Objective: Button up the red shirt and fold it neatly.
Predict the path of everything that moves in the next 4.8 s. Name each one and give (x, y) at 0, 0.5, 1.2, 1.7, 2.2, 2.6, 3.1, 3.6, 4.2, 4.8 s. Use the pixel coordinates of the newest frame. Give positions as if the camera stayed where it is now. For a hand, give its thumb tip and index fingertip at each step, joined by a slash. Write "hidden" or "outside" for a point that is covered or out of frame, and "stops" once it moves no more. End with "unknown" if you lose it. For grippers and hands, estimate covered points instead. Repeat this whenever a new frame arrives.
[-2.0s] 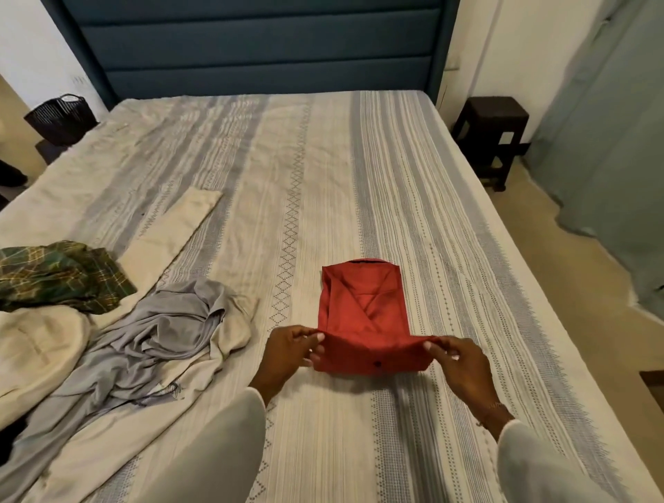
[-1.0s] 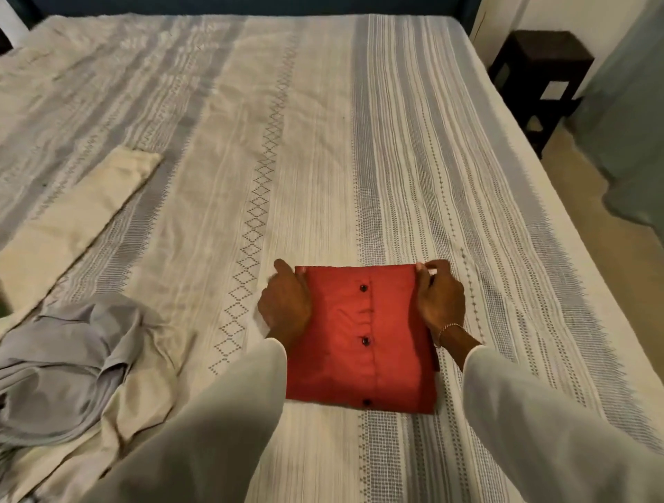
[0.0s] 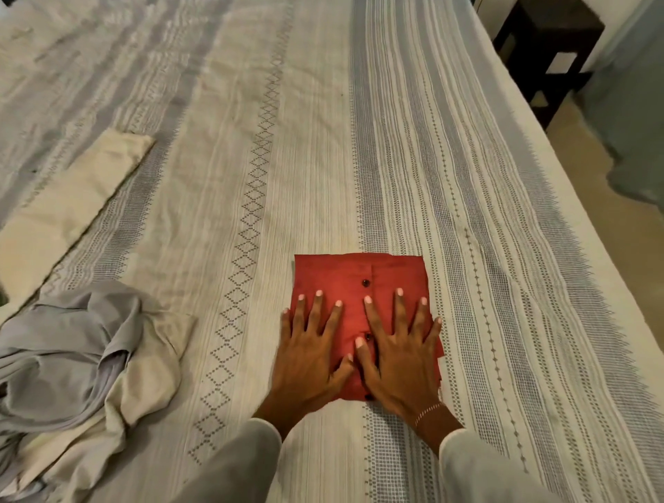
red button-up shirt: (361, 322) (364, 334) (360, 345) (401, 465) (404, 453) (400, 438) (403, 454) (397, 482) outside (400, 484)
left hand: (352, 351)/(336, 301) (320, 326)/(289, 308) (324, 293)/(349, 287) (292, 347)/(327, 380) (325, 363)/(309, 374) (317, 334)/(311, 342) (346, 461)/(325, 445) (310, 446)/(304, 477) (315, 457)/(305, 482) (310, 450)/(306, 472)
right hand: (360, 339)/(374, 296) (356, 339)/(374, 300) (367, 261)/(363, 270) (435, 373)/(424, 374) (440, 353)/(448, 354) (439, 333)/(449, 340) (460, 414)/(466, 434) (463, 450)/(475, 471) (471, 466)/(465, 451) (459, 450)/(458, 459)

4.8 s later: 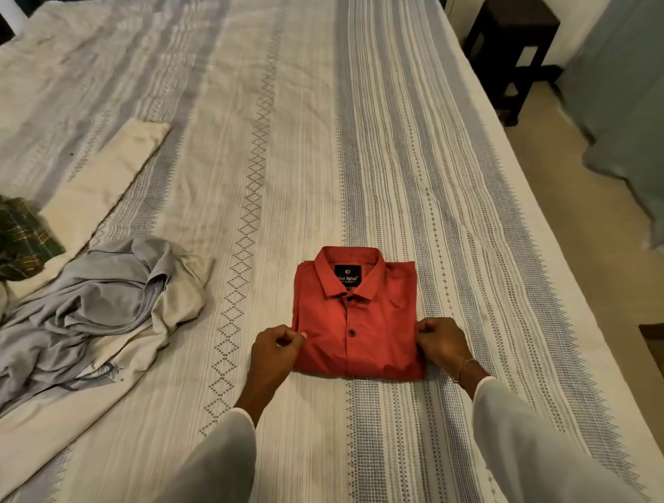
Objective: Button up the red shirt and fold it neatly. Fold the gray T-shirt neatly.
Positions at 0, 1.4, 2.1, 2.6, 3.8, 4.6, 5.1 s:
red button-up shirt: (357, 316) (361, 322) (394, 297) (458, 215) (477, 200) stops
gray T-shirt with black stripe: (88, 301) (88, 301) (88, 301) (88, 301) (88, 301) (35, 325) (5, 311)
left hand: (303, 335)/(301, 348) (336, 328)/(322, 308) (344, 253)/(345, 256) (428, 169)/(431, 178) (318, 255)/(299, 221) (99, 345)/(105, 323) (45, 324)/(40, 314)
right hand: (412, 336)/(410, 339) (395, 328)/(420, 304) (450, 270)/(448, 282) (530, 192)/(523, 177) (360, 232)/(360, 212) (161, 299)/(156, 286) (98, 248)/(86, 232)

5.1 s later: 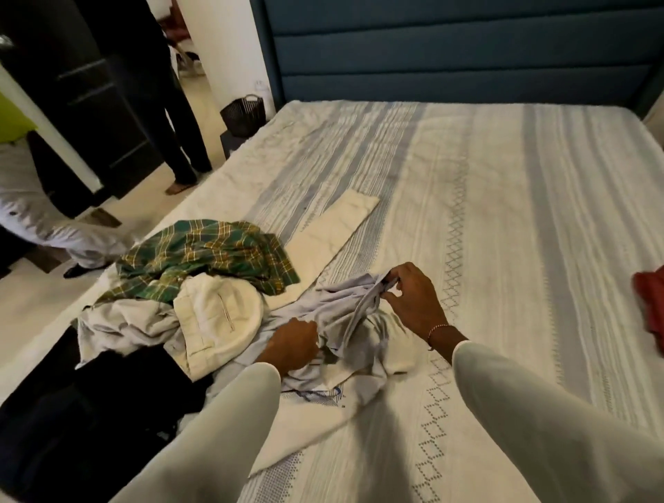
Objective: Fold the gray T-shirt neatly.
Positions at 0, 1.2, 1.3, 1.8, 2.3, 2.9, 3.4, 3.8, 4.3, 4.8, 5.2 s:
gray T-shirt with black stripe: (316, 327) outside hidden hidden hidden hidden hidden hidden hidden hidden hidden
left hand: (320, 342)/(311, 331) outside outside outside unknown
right hand: (386, 297)/(387, 284) outside unknown

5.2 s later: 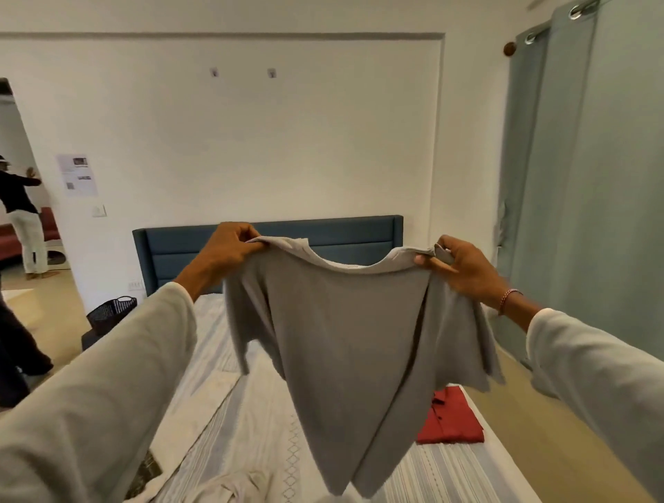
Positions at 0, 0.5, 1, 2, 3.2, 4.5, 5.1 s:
gray T-shirt with black stripe: (355, 353) (336, 374) (350, 442) (362, 490) outside (353, 494) (341, 482)
left hand: (265, 242)/(262, 248) (219, 230)/(223, 238) (182, 269)/(167, 274) (275, 388)/(260, 395) (276, 450)/(262, 456) (270, 464)/(269, 467) (264, 452)/(269, 459)
right hand: (417, 259)/(439, 264) (452, 238)/(451, 249) (494, 267)/(511, 271) (428, 372)/(439, 375) (390, 430)/(395, 423) outside/(278, 476) (291, 451)/(293, 448)

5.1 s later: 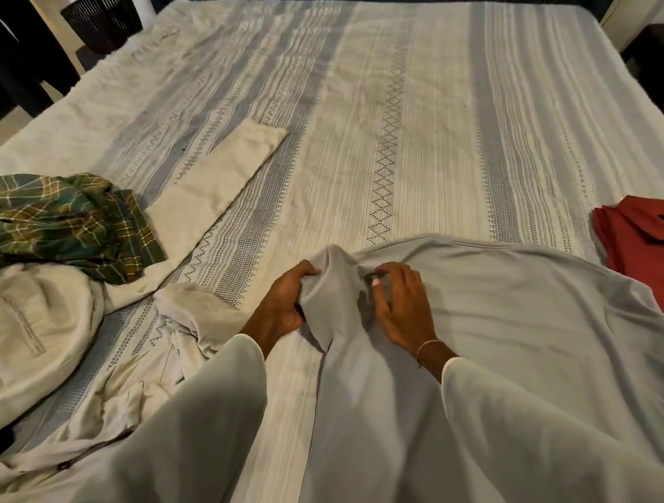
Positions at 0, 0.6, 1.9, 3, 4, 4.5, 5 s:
gray T-shirt with black stripe: (472, 358) (467, 347) (470, 371) outside outside outside outside
left hand: (325, 273)/(331, 278) (286, 301)/(289, 277) (304, 339)/(295, 338) outside outside outside outside
right hand: (375, 280)/(378, 272) (349, 328)/(369, 265) (314, 361)/(338, 345) outside outside outside outside

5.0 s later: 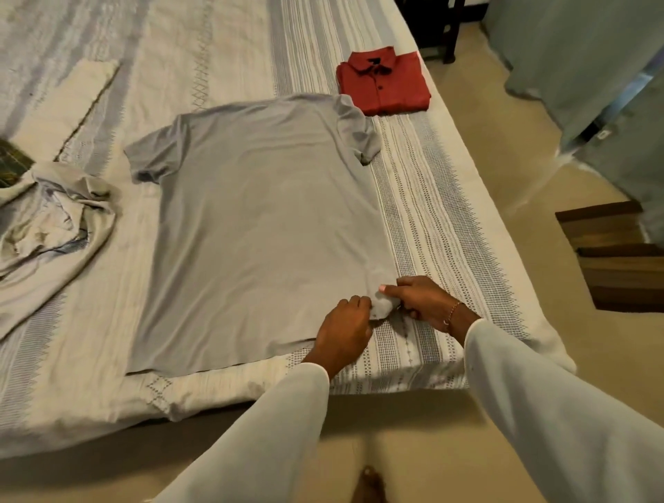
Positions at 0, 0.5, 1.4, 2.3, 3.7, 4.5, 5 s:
gray T-shirt with black stripe: (265, 233) (271, 234) (266, 238) (263, 225) (267, 152) (273, 144) (273, 133)
left hand: (370, 319)/(367, 306) (377, 340)/(365, 320) (300, 364)/(303, 349) (296, 270)/(281, 266) (356, 153)/(346, 121) (359, 132)/(340, 114) (344, 88)/(343, 112)
right hand: (380, 289)/(387, 300) (399, 310)/(417, 311) (421, 345)/(412, 329) (388, 260)/(393, 260) (386, 119)/(408, 122) (390, 93)/(397, 106) (364, 95)/(367, 103)

